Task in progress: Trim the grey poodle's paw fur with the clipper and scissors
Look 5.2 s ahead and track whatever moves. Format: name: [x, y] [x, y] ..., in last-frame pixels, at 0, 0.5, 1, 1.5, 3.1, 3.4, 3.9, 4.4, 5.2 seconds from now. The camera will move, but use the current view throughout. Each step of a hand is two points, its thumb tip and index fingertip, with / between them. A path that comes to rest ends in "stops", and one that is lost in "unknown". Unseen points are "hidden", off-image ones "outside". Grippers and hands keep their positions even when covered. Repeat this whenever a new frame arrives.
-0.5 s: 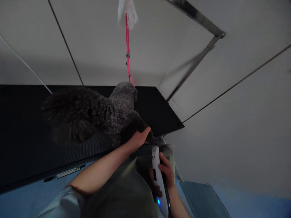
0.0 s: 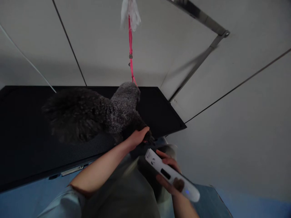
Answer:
white electric clipper: [172, 176] [176, 169] [170, 174] hidden [158, 182] [158, 177] [161, 178] [187, 167] [179, 171]
grey poodle: [105, 114] [103, 118] [106, 117] [108, 115] [100, 122] [98, 123] [97, 126] [97, 126] [92, 125]
right hand: [158, 174]/[162, 161] [165, 163]/[171, 158] [158, 162]/[168, 157] unknown

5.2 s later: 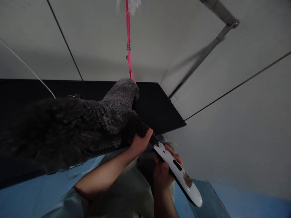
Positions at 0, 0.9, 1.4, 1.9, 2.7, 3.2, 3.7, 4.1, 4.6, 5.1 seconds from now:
white electric clipper: [178, 173] [179, 163] [175, 172] [176, 158] [168, 168] [168, 177] [174, 162] [170, 148] [172, 162] [171, 168]
grey poodle: [86, 124] [87, 120] [95, 113] [114, 109] hidden hidden [129, 113] stops
right hand: [165, 161]/[173, 156] [176, 158]/[174, 150] [162, 160]/[170, 154] [169, 151]/[169, 145] [157, 157]/[166, 153] [156, 163]/[163, 159] [158, 159]/[163, 148] [166, 153]/[165, 141] [160, 162]/[165, 153] [157, 163]/[162, 155]

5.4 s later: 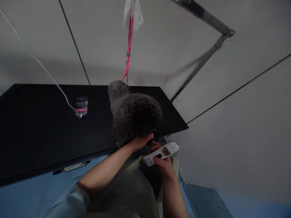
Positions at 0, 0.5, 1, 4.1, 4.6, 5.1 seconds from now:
white electric clipper: [161, 154] [153, 155] [142, 166] [160, 138] [163, 140] [167, 158]
grey poodle: [134, 114] [131, 115] [130, 114] hidden hidden [94, 140]
left hand: [152, 134]/[153, 139] [144, 143]/[151, 144] [153, 125]/[152, 129] unknown
right hand: [153, 158]/[153, 149] [144, 157]/[146, 153] [137, 167]/[137, 160] [154, 138]/[154, 137] [157, 139]/[157, 138] [157, 159]/[160, 151]

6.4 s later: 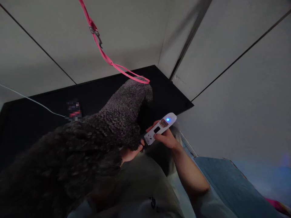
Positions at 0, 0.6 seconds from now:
white electric clipper: [160, 128] [158, 135]
right hand: [153, 136]/[154, 126] [159, 134]/[154, 132]

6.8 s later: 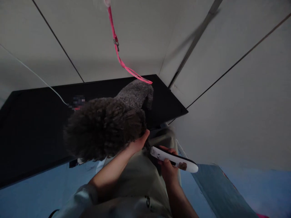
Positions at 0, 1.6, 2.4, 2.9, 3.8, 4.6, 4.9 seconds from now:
white electric clipper: [174, 159] [152, 146] [141, 148] [128, 146] [161, 131] [160, 142] [162, 138]
grey poodle: [114, 122] [141, 109] [154, 101] [152, 106] [158, 102] stops
left hand: [148, 131]/[146, 127] [132, 111]/[134, 113] [147, 125]/[146, 129] [140, 132]/[137, 135] [144, 124]/[142, 128] [147, 124]/[145, 128] [145, 124]/[147, 123]
right hand: [165, 157]/[167, 150] [151, 146]/[149, 143] [132, 151]/[132, 144] [128, 149]/[130, 145] [157, 128]/[155, 128] [152, 139]/[159, 136] [156, 138]/[158, 135]

